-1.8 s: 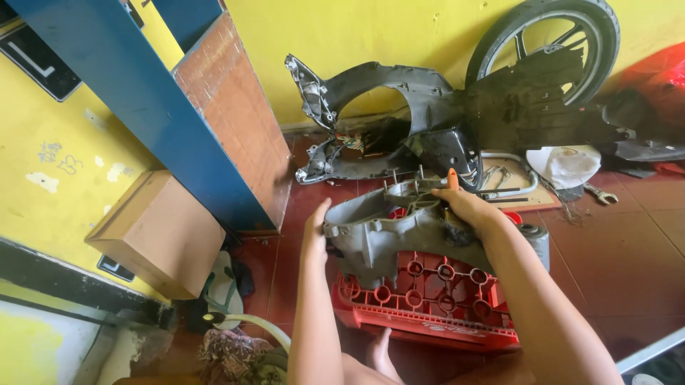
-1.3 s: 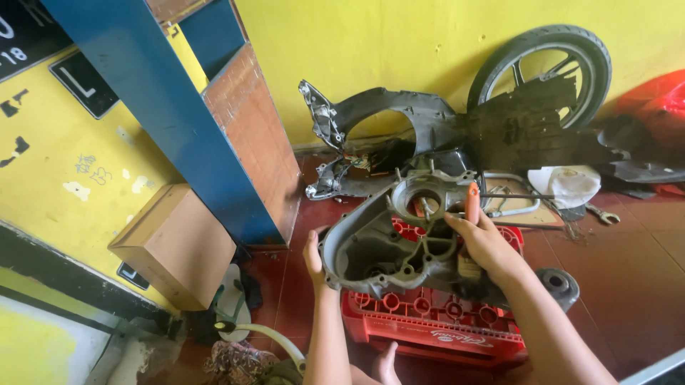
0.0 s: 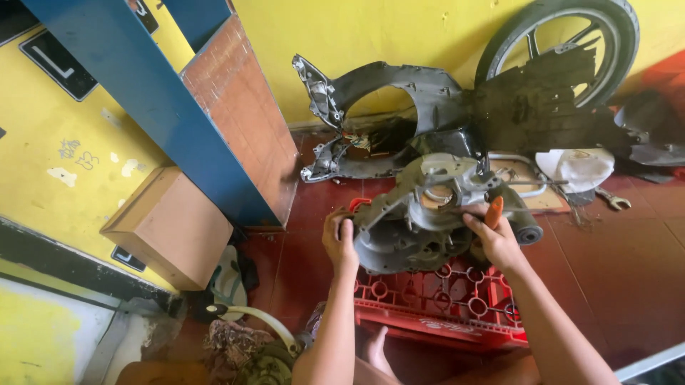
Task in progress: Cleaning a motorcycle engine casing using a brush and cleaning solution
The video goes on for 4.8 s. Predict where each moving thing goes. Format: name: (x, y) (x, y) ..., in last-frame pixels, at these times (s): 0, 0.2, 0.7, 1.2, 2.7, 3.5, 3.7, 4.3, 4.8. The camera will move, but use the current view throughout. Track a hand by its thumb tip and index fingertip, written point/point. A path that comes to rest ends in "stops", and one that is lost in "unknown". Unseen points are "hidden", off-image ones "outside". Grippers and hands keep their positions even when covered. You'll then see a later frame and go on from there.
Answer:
grey metal engine casing: (430, 214) (432, 215) (435, 220) (441, 221) (450, 210) (435, 213) (430, 213) (431, 220) (435, 229)
orange-handled paintbrush: (487, 228) (490, 226) (486, 234) (496, 243) (426, 288) (568, 267) (581, 240) (545, 215) (552, 274)
left hand: (350, 219)/(354, 215) (352, 221)/(354, 216) (382, 232)/(367, 222) (377, 232)/(370, 221) (371, 253)/(360, 248) (369, 256)/(356, 251) (368, 255)/(355, 250) (365, 252)/(354, 250) (363, 249)/(355, 245)
right hand: (465, 220)/(458, 213) (464, 218)/(457, 212) (467, 223)/(462, 219) (479, 229)/(472, 226) (413, 281)/(413, 262) (585, 249)/(582, 254) (587, 212)/(576, 223) (521, 207)/(523, 212) (534, 229)/(537, 245)

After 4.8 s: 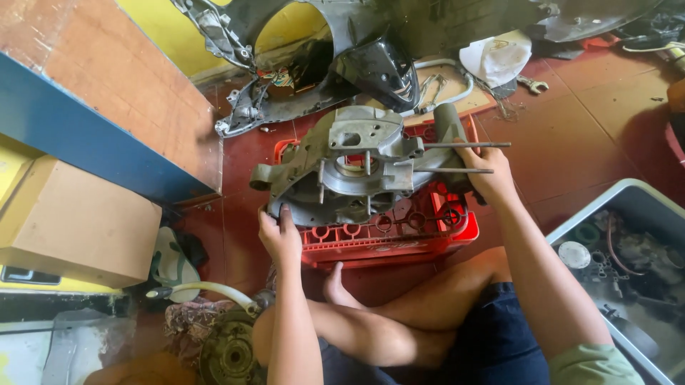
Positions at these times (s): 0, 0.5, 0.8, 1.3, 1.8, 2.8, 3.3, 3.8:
grey metal engine casing: (356, 168) (360, 167) (364, 164) (372, 161) (360, 150) (379, 147) stops
orange-handled paintbrush: (475, 187) (480, 187) (510, 210) (450, 234) (448, 200) (325, 224) (318, 245) (331, 230)
left hand: (286, 208)/(277, 206) (286, 211)/(277, 209) (289, 211)/(280, 208) (295, 212)/(278, 208) (298, 222)/(284, 221) (280, 227)/(279, 219) (292, 234)/(287, 221) (287, 228)/(284, 216)
right hand: (453, 145)/(459, 161) (455, 144)/(463, 159) (506, 186)/(488, 193) (443, 221)/(429, 230) (448, 184)/(426, 196) (305, 218)/(305, 213) (306, 248)/(308, 245) (321, 236)/(318, 234)

